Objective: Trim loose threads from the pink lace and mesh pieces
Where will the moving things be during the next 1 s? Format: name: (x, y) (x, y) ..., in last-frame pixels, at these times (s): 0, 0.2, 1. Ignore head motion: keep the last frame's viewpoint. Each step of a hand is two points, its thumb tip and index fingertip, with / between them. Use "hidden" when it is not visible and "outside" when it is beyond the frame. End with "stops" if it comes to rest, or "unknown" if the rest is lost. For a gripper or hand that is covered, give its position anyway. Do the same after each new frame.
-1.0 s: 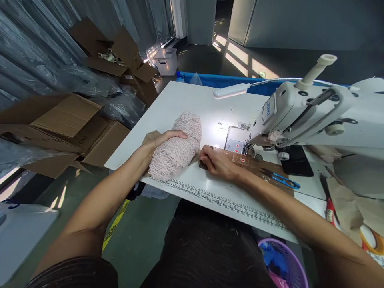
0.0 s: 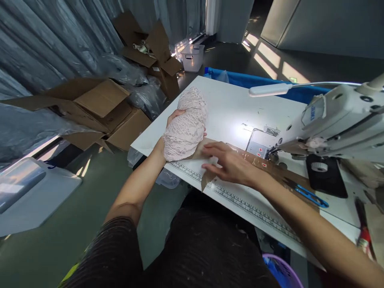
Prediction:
bundle of pink lace pieces: (186, 128) (181, 125) (159, 112)
beige fabric wrapper piece: (207, 164) (200, 152) (219, 121)
right hand: (205, 167)/(202, 155) (185, 161)/(185, 154) (234, 121)/(225, 126)

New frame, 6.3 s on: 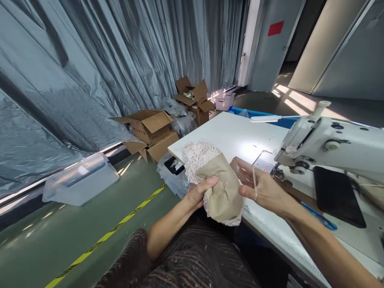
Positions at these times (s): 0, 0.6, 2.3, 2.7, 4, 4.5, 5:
bundle of pink lace pieces: (204, 166) (197, 153) (182, 187) (168, 204) (153, 207) (147, 209) (169, 213)
beige fabric wrapper piece: (222, 189) (221, 169) (192, 191) (181, 207) (160, 203) (158, 216) (173, 223)
white elastic loop: (255, 182) (233, 171) (177, 235) (157, 224) (161, 216) (160, 231) (174, 218)
left hand: (218, 180)/(223, 171) (218, 167)/(214, 155) (158, 252)/(154, 255) (134, 217)/(135, 221) (163, 204)/(164, 211) (158, 226)/(161, 220) (170, 233)/(177, 221)
right hand: (229, 191)/(230, 177) (212, 186)/(208, 170) (182, 198)/(181, 197) (177, 216)/(178, 207) (160, 240)/(158, 227) (172, 237)/(179, 249) (179, 203)/(177, 206)

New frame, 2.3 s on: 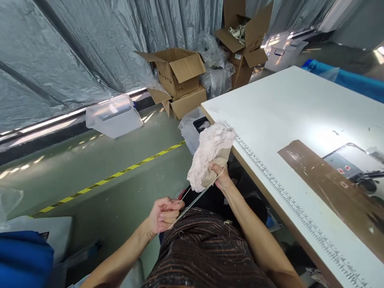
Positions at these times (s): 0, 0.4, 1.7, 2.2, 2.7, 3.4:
bundle of pink lace pieces: (209, 154) (188, 164) (173, 162) (168, 163) (188, 173) (209, 169)
beige fabric wrapper piece: (220, 162) (201, 171) (180, 160) (178, 173) (191, 183) (205, 181)
white elastic loop: (195, 198) (176, 180) (179, 173) (179, 188) (193, 180) (204, 179)
left hand: (174, 204)/(170, 205) (155, 166)/(156, 171) (183, 163)/(183, 169) (177, 183)/(180, 177) (188, 192)/(194, 182) (202, 175)/(199, 172)
right hand: (207, 165)/(204, 163) (196, 179)/(198, 170) (177, 193)/(175, 182) (191, 198)/(195, 210) (203, 170)/(197, 170) (206, 173)/(208, 169)

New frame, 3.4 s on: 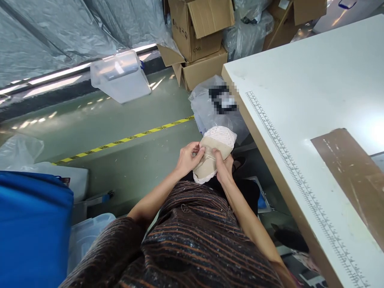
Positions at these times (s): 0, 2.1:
right hand: (212, 150)/(215, 147) (188, 162)/(192, 162)

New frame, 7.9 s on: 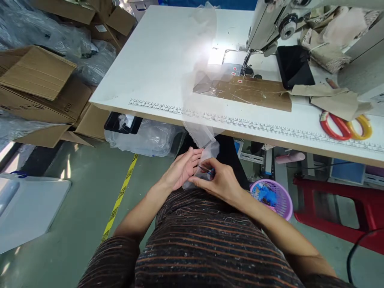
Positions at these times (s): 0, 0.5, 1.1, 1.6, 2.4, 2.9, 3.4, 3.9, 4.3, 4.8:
blue thread snips: (208, 170) (204, 168) (186, 159) (172, 158) (174, 160) (187, 164) (198, 163) (194, 154) (194, 153) (192, 142)
chain of sheer pink mesh pieces: (203, 100) (198, 105) (197, 104) (197, 105) (198, 92) (198, 92) (198, 92) (195, 96) (192, 80) (195, 81)
sheer pink mesh piece: (195, 174) (185, 184) (173, 179) (161, 182) (154, 191) (159, 208) (171, 199) (167, 171) stops
left hand: (194, 147)/(205, 152) (182, 155)/(185, 144) (178, 162)/(180, 160) (173, 163)/(177, 164) (175, 165)/(176, 169) (186, 169)/(186, 172) (189, 162)/(190, 165) (176, 133)/(176, 133) (172, 151)/(174, 150) (191, 141)/(187, 135)
right hand: (190, 181)/(198, 171) (188, 174)/(189, 175) (188, 163)/(181, 163) (172, 156)/(183, 168) (175, 160)/(182, 166) (186, 158)/(190, 170) (187, 167)/(197, 167) (184, 156)/(189, 157) (181, 158)/(178, 157) (183, 141)/(185, 135)

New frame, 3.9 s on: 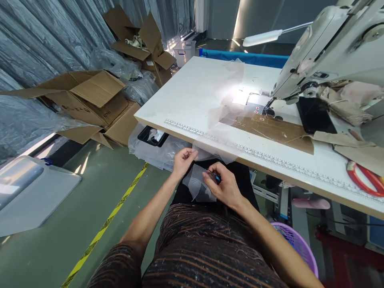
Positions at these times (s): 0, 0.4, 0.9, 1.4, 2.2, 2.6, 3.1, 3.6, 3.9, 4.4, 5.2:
blue thread snips: (215, 177) (216, 175) (213, 164) (209, 184) (199, 165) (199, 170) (208, 181) (222, 191) (232, 198) (226, 182) (228, 181)
chain of sheer pink mesh pieces: (219, 124) (222, 113) (221, 112) (217, 120) (220, 120) (222, 119) (222, 119) (222, 119) (222, 119) (218, 120) (224, 120)
sheer pink mesh piece: (198, 184) (198, 184) (198, 184) (191, 200) (189, 186) (186, 185) (180, 203) (165, 207) (194, 200) (202, 188) (201, 184)
left hand: (198, 153)/(196, 153) (194, 169)/(195, 169) (209, 163)/(206, 157) (190, 169)/(200, 165) (197, 174)/(197, 175) (197, 174)/(195, 177) (196, 205)/(200, 205) (185, 198)/(189, 196) (214, 192)/(213, 195) (208, 164)/(202, 155) (201, 195)/(201, 196)
right hand: (204, 176)/(207, 178) (201, 178)/(197, 176) (204, 162)/(206, 156) (196, 184)/(197, 195) (199, 167)/(200, 178) (198, 171)/(205, 183) (198, 180)/(192, 178) (265, 201)/(267, 196) (220, 196)/(218, 179) (220, 179)/(217, 176) (222, 178)/(223, 180)

